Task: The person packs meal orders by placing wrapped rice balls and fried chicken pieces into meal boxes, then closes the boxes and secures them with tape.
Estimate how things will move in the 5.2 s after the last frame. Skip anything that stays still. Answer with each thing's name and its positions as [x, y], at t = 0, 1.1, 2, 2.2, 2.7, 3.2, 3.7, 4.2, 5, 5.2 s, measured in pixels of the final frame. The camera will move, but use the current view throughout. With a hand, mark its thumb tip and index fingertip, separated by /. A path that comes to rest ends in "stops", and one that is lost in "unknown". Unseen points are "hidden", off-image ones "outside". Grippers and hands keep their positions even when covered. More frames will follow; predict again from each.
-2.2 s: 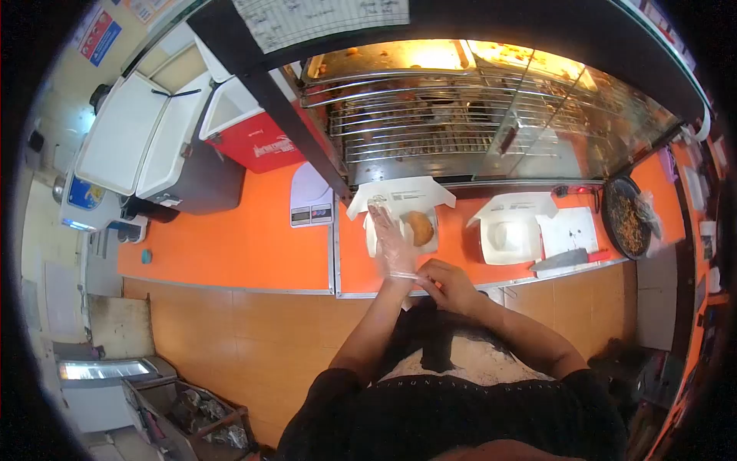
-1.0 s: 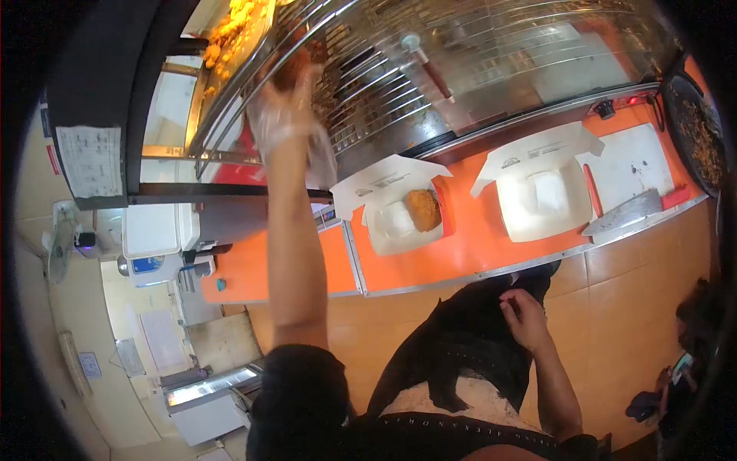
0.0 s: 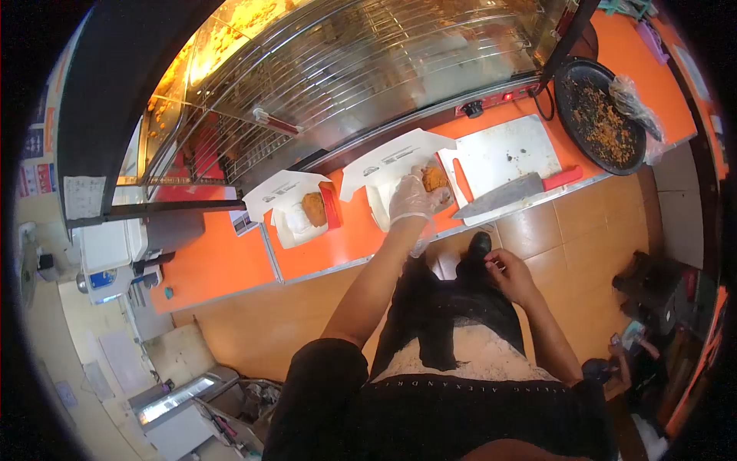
white and red meal box with rice and round chicken piece: [297, 212] [297, 212] [297, 212] [297, 212] [297, 212] [289, 216] [307, 211] [308, 215] [308, 221] [306, 229]
white and red meal box with rice: [395, 184] [395, 184] [395, 184] [395, 184] [395, 184] [395, 184] [395, 184] [419, 182] [396, 185] [392, 190]
fried chicken piece: [434, 179] hidden hidden [389, 197] [389, 197] [389, 197] [389, 197] [423, 179] [401, 178] [389, 180]
sliding glass door with handle: [363, 75] [363, 75] [382, 41] [317, 87] [243, 136] [255, 127] stops
left hand: [441, 193]/[421, 173] [339, 256]/[364, 219] [171, 218]/[183, 184] [183, 216]/[195, 187] [211, 237]/[224, 227] [264, 221]/[270, 219] [282, 228]/[283, 223] [289, 242]/[291, 221] [292, 246]/[293, 222] [289, 253]/[290, 230]
right hand: [489, 268]/[490, 261] [375, 225]/[370, 207] [261, 142]/[266, 123] [218, 184]/[216, 166] [186, 220]/[182, 207] [307, 236]/[301, 215] [321, 225]/[320, 214] [433, 201]/[442, 200] [422, 199]/[422, 184] [416, 205]/[412, 181]

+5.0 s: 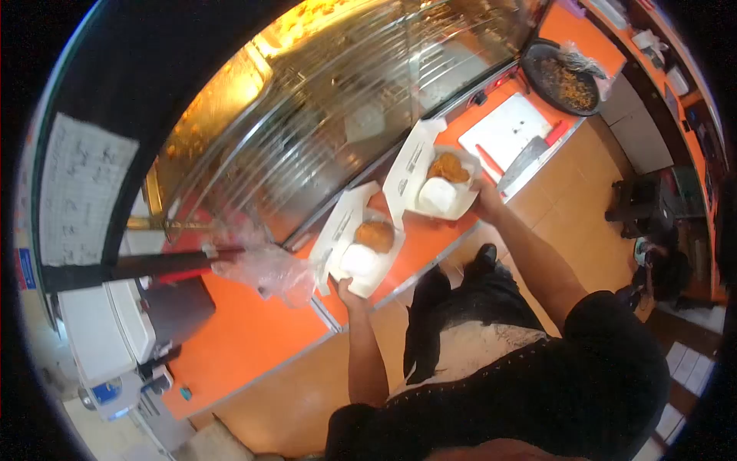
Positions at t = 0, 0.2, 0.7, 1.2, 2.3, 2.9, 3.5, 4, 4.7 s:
white and red meal box with rice and round chicken piece: [359, 245] [364, 253] [426, 248] [577, 101] [564, 32] [575, 29] stops
white and red meal box with rice: [438, 181] [441, 183] [553, 200] [644, 151] [599, 55] stops
fried chicken piece: [449, 168] [447, 169] [550, 180] hidden [599, 57] stops
left hand: [349, 279]/[338, 256] [352, 286]/[339, 264] [413, 284]/[401, 259] [570, 116]/[562, 105] [565, 46]/[551, 40] unknown
right hand: [471, 182]/[460, 172] [476, 184]/[457, 169] [567, 202]/[547, 199] [651, 168]/[634, 158] [609, 73]/[603, 71] [616, 38]/[615, 36] outside outside outside

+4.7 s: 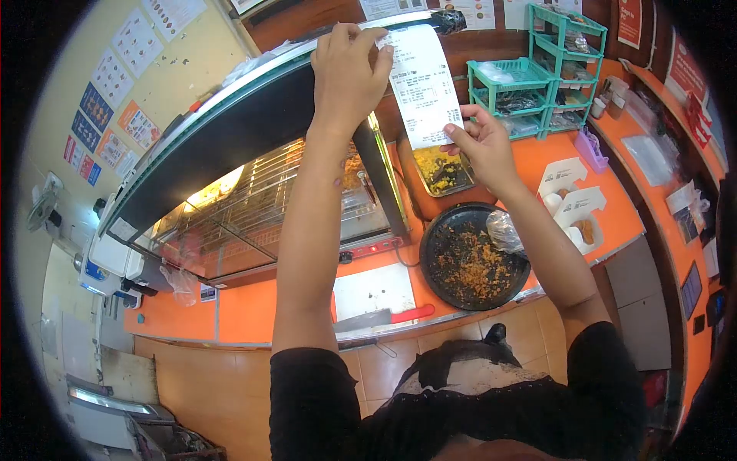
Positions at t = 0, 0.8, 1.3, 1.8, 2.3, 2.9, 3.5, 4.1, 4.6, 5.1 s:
white printed order receipt: [423, 86] [409, 62] [422, 84] [421, 83] [419, 82] [527, 241] [549, 171] [589, 189] [591, 214] [591, 214]
small pale seasoning sachet: hidden hidden hidden hidden hidden hidden hidden hidden [564, 70] [554, 176]
left hand: [390, 51]/[384, 35] [407, 109]/[371, 83] [422, 117]/[384, 85] [421, 117]/[378, 84] [419, 121]/[376, 86] [509, 263]/[499, 233] [523, 178]/[522, 169] [571, 193]/[551, 184] [575, 227]/[554, 217] [574, 228]/[552, 219]
right hand: [447, 125]/[448, 116] [530, 385]/[538, 386] [526, 375]/[534, 375] [527, 370]/[537, 368] [527, 369]/[538, 364] [518, 252]/[519, 236] [576, 125]/[573, 129] [546, 62]/[546, 64] [570, 72]/[571, 72] [563, 174]/[558, 175]

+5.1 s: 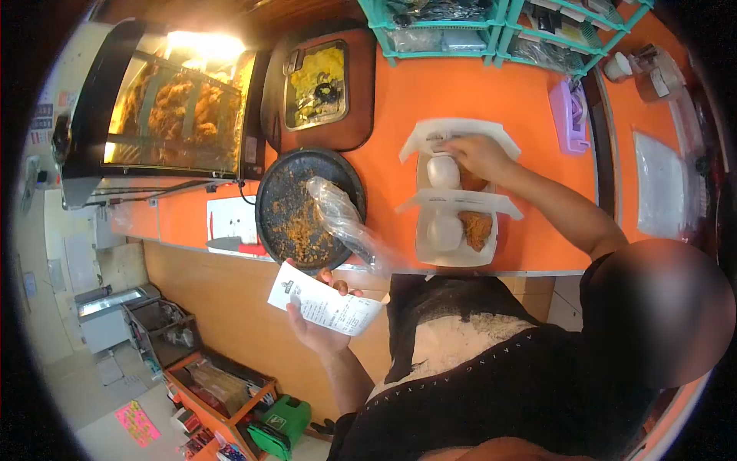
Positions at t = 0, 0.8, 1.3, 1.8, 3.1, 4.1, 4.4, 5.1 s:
white printed order receipt: [325, 302] [241, 350] [279, 347] [239, 336] [137, 314] [126, 309] stops
left hand: [285, 304]/[289, 264] [233, 354]/[233, 336] [266, 348]/[269, 348] [234, 334]/[237, 333] [136, 313]/[138, 313] [125, 310]/[129, 311] [125, 311]/[129, 312] [119, 311]/[123, 316]
right hand: [455, 149]/[449, 145] [319, 293]/[321, 290] [228, 271]/[230, 266] [192, 266]/[194, 264] [136, 292]/[137, 291] [128, 308]/[128, 308] [126, 307]/[125, 307] [136, 309]/[136, 311]

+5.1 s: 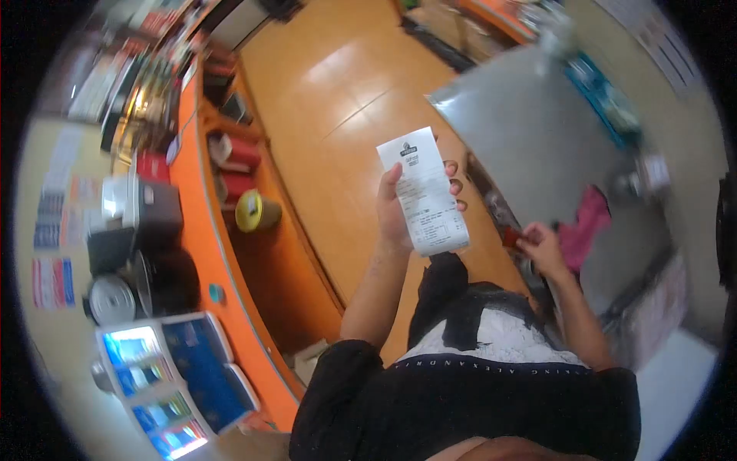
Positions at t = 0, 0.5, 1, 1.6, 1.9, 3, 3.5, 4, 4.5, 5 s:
white printed order receipt: [423, 192] [357, 171] [381, 203] [616, 129] outside outside stops
dark red sauce packet: [512, 239] [497, 233] [537, 162] [560, 107] [565, 90] outside stops
left hand: [394, 163]/[433, 137] [314, 147]/[340, 113] [325, 189]/[359, 142] [599, 75]/[603, 59] outside outside outside outside outside outside
right hand: [520, 242]/[524, 236] [510, 236]/[507, 222] [481, 188]/[475, 183] [571, 223]/[566, 225] [564, 99]/[558, 99] outside outside outside stops

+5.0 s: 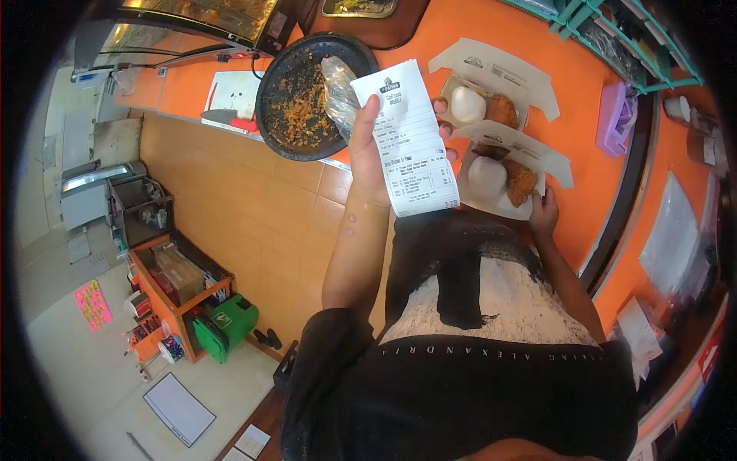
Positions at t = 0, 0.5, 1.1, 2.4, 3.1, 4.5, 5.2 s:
white printed order receipt: [408, 139] [411, 180] [446, 198] [459, 188] stops
left hand: [362, 95]/[417, 76] [402, 152]/[415, 146] [451, 177]/[444, 159] [499, 124]/[498, 111] [513, 108]/[514, 102] [477, 155]/[480, 134] [480, 153]/[491, 136]
right hand: [534, 191]/[538, 181] [538, 191]/[543, 178] [538, 194]/[535, 184] [553, 151]/[552, 149] [573, 149]/[573, 140] [547, 183]/[554, 169] [542, 188]/[549, 172]

